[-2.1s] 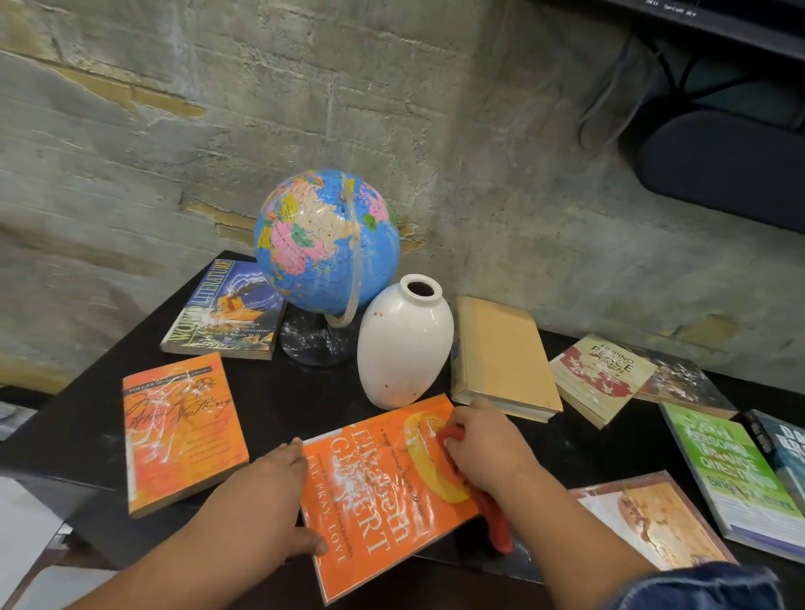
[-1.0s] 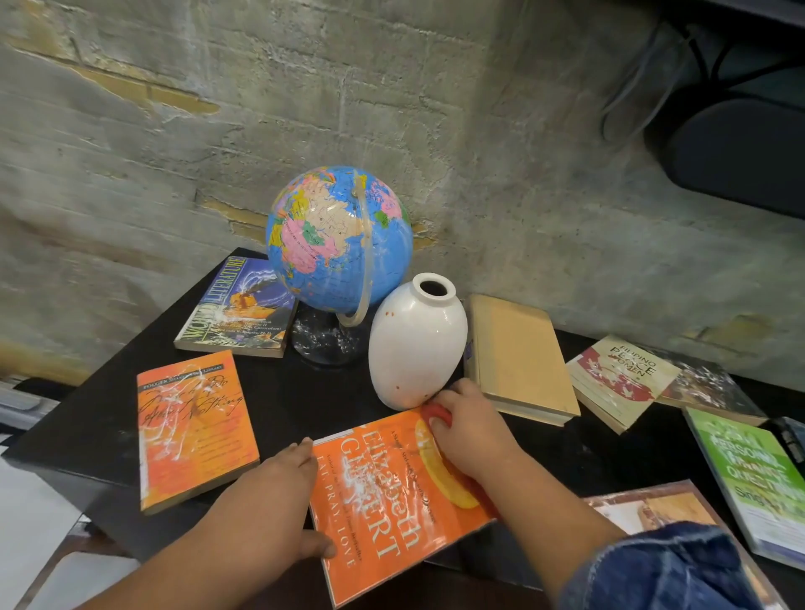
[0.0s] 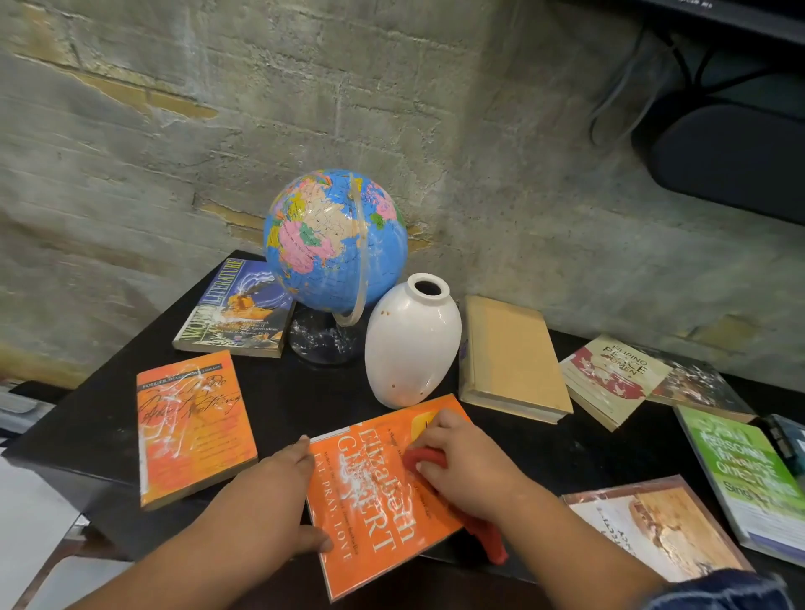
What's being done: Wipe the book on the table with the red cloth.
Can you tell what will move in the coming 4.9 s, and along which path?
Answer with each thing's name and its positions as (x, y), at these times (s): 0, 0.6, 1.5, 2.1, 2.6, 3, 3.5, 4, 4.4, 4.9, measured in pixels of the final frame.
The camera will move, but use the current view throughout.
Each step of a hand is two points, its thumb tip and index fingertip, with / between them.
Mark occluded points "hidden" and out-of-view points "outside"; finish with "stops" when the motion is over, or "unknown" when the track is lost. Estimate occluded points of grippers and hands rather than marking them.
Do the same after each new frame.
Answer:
red cloth: (472, 522) (441, 511) (445, 502) (489, 466) (451, 461) (419, 434) (391, 428) (389, 432) (386, 459) (401, 485)
right hand: (413, 456)/(402, 448) (408, 474)/(398, 466) (433, 496)/(420, 487) (478, 458)/(470, 450) (439, 450)/(433, 439) (420, 429)/(411, 412) (390, 432)/(388, 399) (400, 430)/(382, 406) (398, 454)/(366, 448) (412, 474)/(380, 476)

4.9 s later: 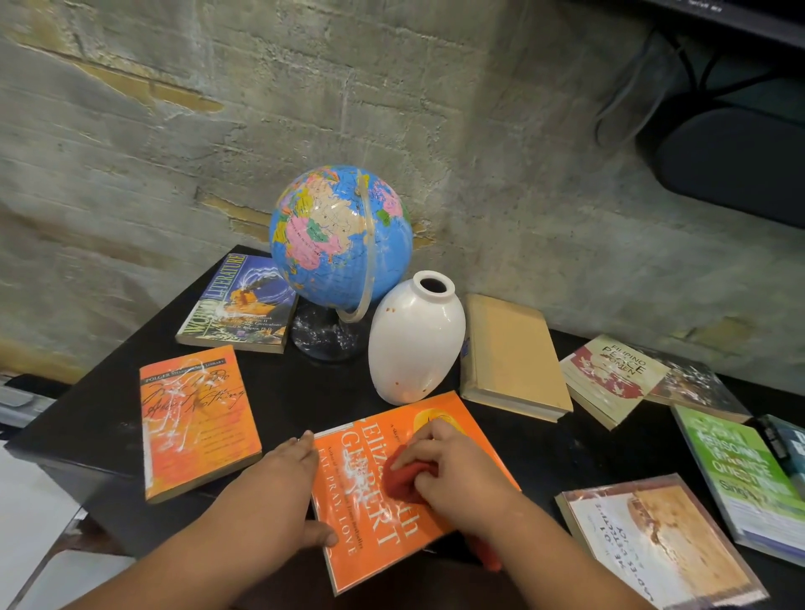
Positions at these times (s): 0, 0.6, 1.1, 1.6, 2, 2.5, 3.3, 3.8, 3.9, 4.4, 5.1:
red cloth: (405, 480) (377, 524) (387, 528) (386, 490) (378, 482) (358, 508) (371, 473) (366, 483) (387, 454) (358, 452) (344, 483)
right hand: (415, 469)/(384, 471) (367, 548)/(352, 526) (381, 540)/(364, 524) (384, 487)/(370, 463) (371, 479)/(361, 453) (352, 508)/(335, 489) (366, 469)/(353, 449) (364, 482)/(343, 467) (381, 453)/(364, 441) (354, 450)/(340, 433) (340, 485)/(319, 472)

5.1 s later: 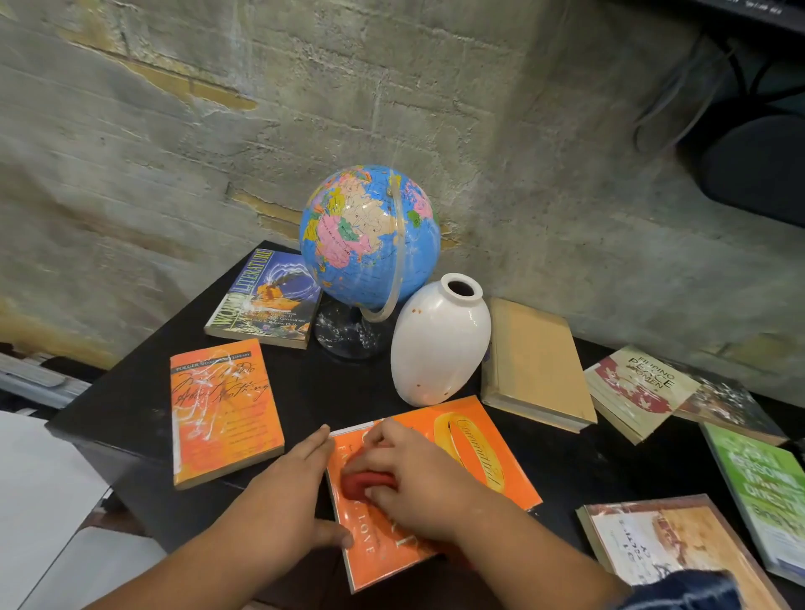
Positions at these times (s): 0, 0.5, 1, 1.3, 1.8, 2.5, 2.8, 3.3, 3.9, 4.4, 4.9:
red cloth: (365, 482) (407, 502) (400, 521) (430, 545) (366, 492) (415, 423) (351, 437) (465, 449) (439, 504) (503, 497) (492, 510)
left hand: (363, 529)/(341, 416) (352, 517)/(339, 415) (345, 473)/(341, 410) (358, 504)/(344, 413) (362, 513)/(340, 415) (359, 510)/(324, 410) (360, 507)/(318, 402) (362, 510)/(345, 417) (364, 484)/(351, 425) (363, 486)/(352, 424) (371, 493)/(359, 421)
right hand: (361, 483)/(340, 469) (403, 511)/(376, 495) (393, 525)/(368, 509) (430, 565)/(400, 545) (366, 492)/(349, 476) (419, 423)/(413, 400) (356, 434)/(342, 409) (456, 446)/(441, 428) (433, 504)/(413, 482) (499, 499)/(478, 483) (485, 510)/(470, 487)

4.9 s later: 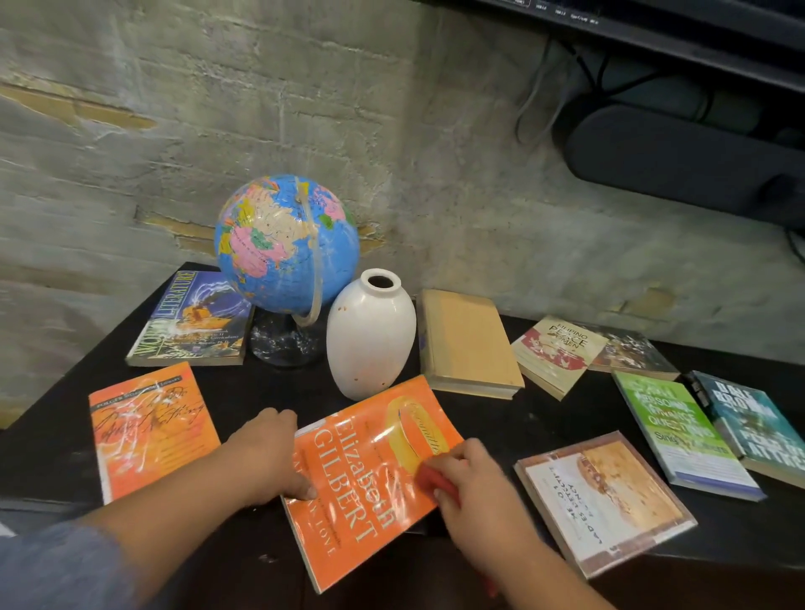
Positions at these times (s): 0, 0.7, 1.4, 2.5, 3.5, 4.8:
orange Elizabeth Gilbert book: (374, 475) (385, 498) (387, 502) (500, 390) (478, 324) (474, 331)
red cloth: (435, 479) (361, 430) (427, 453) (541, 538) (557, 396) (558, 410)
left hand: (320, 489)/(302, 424) (344, 481)/(330, 463) (353, 472)/(335, 451) (443, 362)/(444, 351) (453, 360)/(459, 355) (453, 378)/(430, 350)
right hand: (429, 481)/(413, 464) (360, 426)/(340, 415) (421, 455)/(409, 437) (507, 491)/(484, 473) (526, 365)/(512, 347) (529, 373)/(518, 350)

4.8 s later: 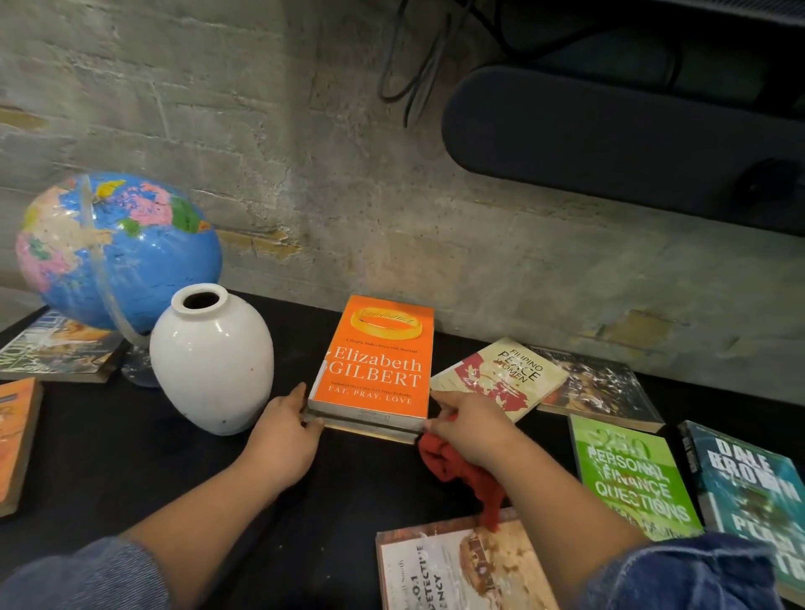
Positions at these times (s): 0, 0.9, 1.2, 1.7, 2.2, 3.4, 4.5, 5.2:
red cloth: (458, 468) outside outside outside (583, 607) (482, 582) (481, 570) (457, 564)
Ladies' Detective Agency book: (465, 572) (463, 573) (438, 558) (471, 572) (457, 565) (427, 567) stops
left hand: (322, 418)/(309, 380) (365, 513)/(377, 521) (363, 500)/(357, 456) (379, 518)/(376, 498) (414, 609)/(409, 471) (405, 605)/(398, 470) outside/(405, 471) outside/(408, 477)
right hand: (425, 417)/(426, 385) (581, 605)/(563, 607) (580, 557)/(561, 555) (575, 599)/(553, 593) (538, 556)/(534, 540) (466, 564)/(467, 546) (462, 541)/(460, 523) (442, 547)/(438, 519)

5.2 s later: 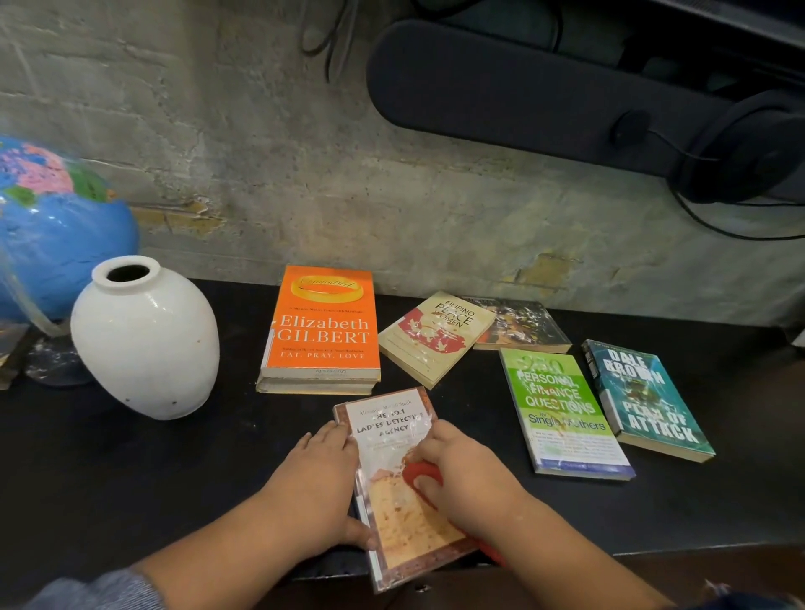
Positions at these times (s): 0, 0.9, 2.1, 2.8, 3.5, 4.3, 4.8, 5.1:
red cloth: (424, 479) (434, 478) (406, 472) (426, 469) (396, 450) (416, 453) (396, 457) (397, 449)
left hand: (388, 530)/(371, 419) (383, 519)/(377, 416) (377, 509)/(371, 413) (377, 503)/(377, 409) (373, 508)/(375, 416) (374, 519)/(341, 410) (392, 529)/(324, 429) (407, 534)/(316, 451)
right hand: (410, 468)/(403, 449) (418, 462)/(413, 443) (398, 462)/(393, 441) (414, 455)/(409, 439) (391, 448)/(386, 427) (396, 451)/(381, 440) (388, 455)/(362, 440) (388, 451)/(362, 441)

